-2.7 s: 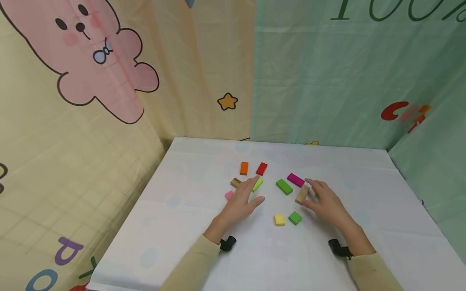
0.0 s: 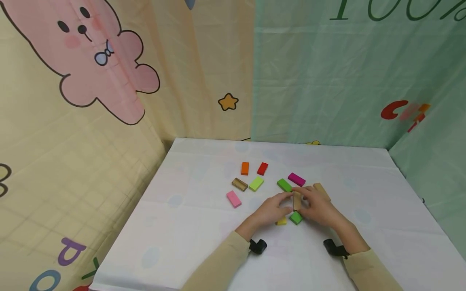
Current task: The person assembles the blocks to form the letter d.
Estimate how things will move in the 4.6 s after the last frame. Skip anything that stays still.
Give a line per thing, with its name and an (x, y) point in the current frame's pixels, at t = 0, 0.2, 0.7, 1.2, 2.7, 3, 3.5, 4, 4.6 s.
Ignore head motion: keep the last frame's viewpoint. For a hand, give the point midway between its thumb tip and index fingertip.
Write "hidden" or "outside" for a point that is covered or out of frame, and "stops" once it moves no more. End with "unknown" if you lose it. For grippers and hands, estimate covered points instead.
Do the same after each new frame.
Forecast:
right hand: (295, 201) (293, 203) (292, 204) (292, 204) (307, 190) (315, 186) (322, 187) (323, 190) (322, 193)

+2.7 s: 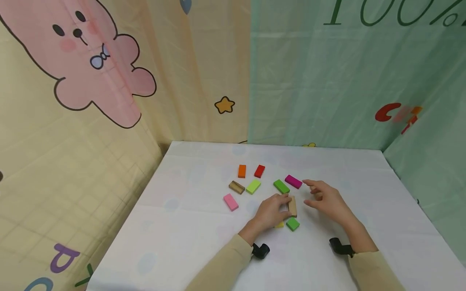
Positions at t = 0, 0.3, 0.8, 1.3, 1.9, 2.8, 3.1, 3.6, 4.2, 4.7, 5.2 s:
tan wooden block: (318, 194) (318, 194) (318, 194) (318, 194) (316, 194) (315, 194) (314, 194) (313, 193) (305, 189) (297, 187) (291, 186)
right hand: (303, 192) (312, 188) (319, 189) (320, 192) (319, 195) (316, 194) (316, 192) (313, 189) (304, 185) (296, 183) (291, 182)

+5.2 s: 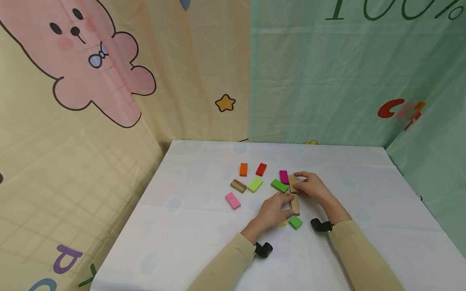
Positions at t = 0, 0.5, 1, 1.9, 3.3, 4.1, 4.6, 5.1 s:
right hand: (293, 180) (293, 182) (292, 185) (292, 184) (279, 183) (277, 184) (274, 181) (276, 178)

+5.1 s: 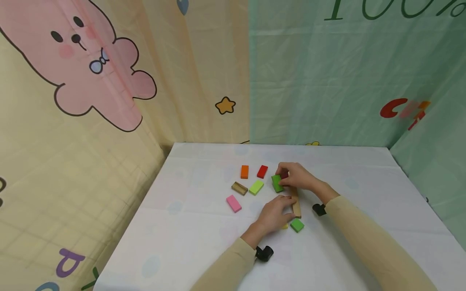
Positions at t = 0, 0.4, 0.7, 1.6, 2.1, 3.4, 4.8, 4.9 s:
long green block: (277, 184) (277, 180) (278, 177) (284, 170) (289, 167) (291, 171) stops
right hand: (277, 181) (277, 174) (279, 172) (284, 165) (289, 162) (291, 169) (290, 174) (290, 174)

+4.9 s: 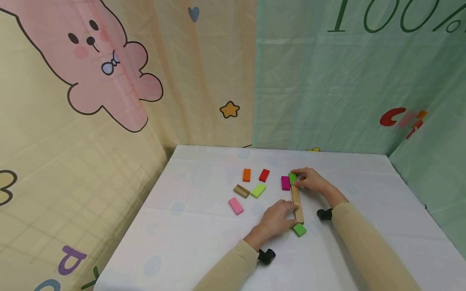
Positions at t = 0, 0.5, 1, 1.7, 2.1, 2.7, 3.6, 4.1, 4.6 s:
right hand: (291, 178) (292, 177) (293, 176) (287, 178) (284, 180) (282, 183) (280, 184) (278, 185) (279, 181)

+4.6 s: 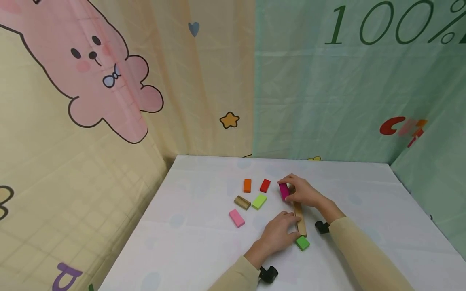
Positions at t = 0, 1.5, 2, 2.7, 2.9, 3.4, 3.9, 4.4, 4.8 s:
magenta block: (284, 192) (294, 175) (294, 172) (293, 176) stops
right hand: (281, 192) (291, 174) (292, 172) (291, 176) (291, 176) (290, 176) (290, 177) (291, 177) (294, 175)

